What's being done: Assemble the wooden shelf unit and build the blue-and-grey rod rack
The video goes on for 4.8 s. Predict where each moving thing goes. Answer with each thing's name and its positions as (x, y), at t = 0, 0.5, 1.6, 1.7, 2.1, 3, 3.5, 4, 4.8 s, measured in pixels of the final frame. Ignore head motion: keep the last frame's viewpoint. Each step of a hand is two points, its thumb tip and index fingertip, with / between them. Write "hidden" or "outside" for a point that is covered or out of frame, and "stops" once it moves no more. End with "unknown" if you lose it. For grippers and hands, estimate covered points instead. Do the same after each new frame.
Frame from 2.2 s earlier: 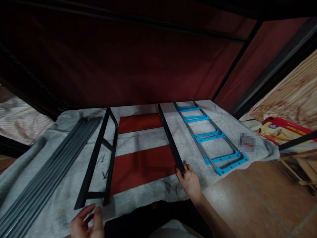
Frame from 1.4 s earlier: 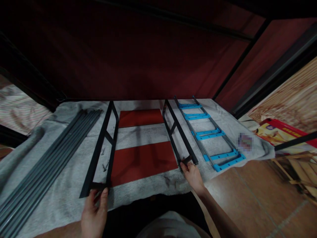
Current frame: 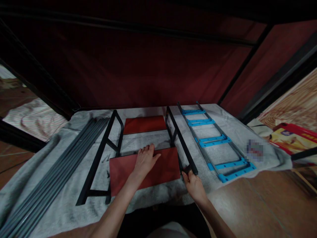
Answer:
black metal side frame: (180, 138) (176, 140) stops
large red-brown wooden shelf board: (145, 169) (138, 182) (135, 183) (135, 184) (134, 183) stops
left hand: (158, 154)/(154, 151) (165, 172)/(162, 173) (173, 172)/(187, 161) (175, 172)/(188, 162) (176, 170)/(189, 162) (177, 168)/(188, 159) stops
right hand: (184, 173)/(184, 177) (184, 175)/(181, 172) (184, 174)/(180, 169) (183, 175)/(180, 169) (186, 175)/(180, 172) (184, 170)/(184, 174) (184, 171)/(184, 176) stops

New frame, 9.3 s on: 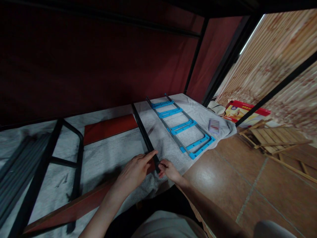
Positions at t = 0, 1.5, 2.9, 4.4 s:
large red-brown wooden shelf board: (94, 200) hidden hidden (109, 194)
left hand: (148, 165)/(157, 152) (148, 167)/(157, 153) (148, 167)/(157, 152) (150, 171)/(160, 157)
right hand: (157, 165)/(159, 167) (157, 167)/(158, 167) (156, 166)/(158, 168) (162, 142)/(161, 141)

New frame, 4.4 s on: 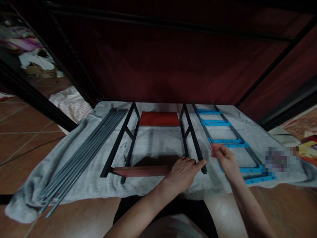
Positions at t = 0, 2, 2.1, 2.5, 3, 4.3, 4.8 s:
large red-brown wooden shelf board: (156, 171) hidden (151, 171) (150, 169) (154, 170) stops
small metal screw: hidden hidden hidden (216, 128) (205, 161) (208, 163) (205, 163)
right hand: (211, 149)/(209, 147) (123, 160)/(121, 166) (133, 156)/(131, 164) (214, 131)/(215, 131) (213, 161)/(210, 161) (210, 161)/(208, 165) (206, 163)/(204, 163)

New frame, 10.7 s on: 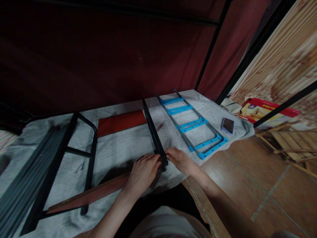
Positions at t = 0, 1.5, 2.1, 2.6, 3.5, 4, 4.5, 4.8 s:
left hand: (158, 163)/(161, 160) (157, 162)/(165, 152) (158, 163)/(165, 153) (158, 163)/(166, 153) (159, 164)/(167, 154) (150, 174)/(155, 155) outside (16, 237)/(51, 210)

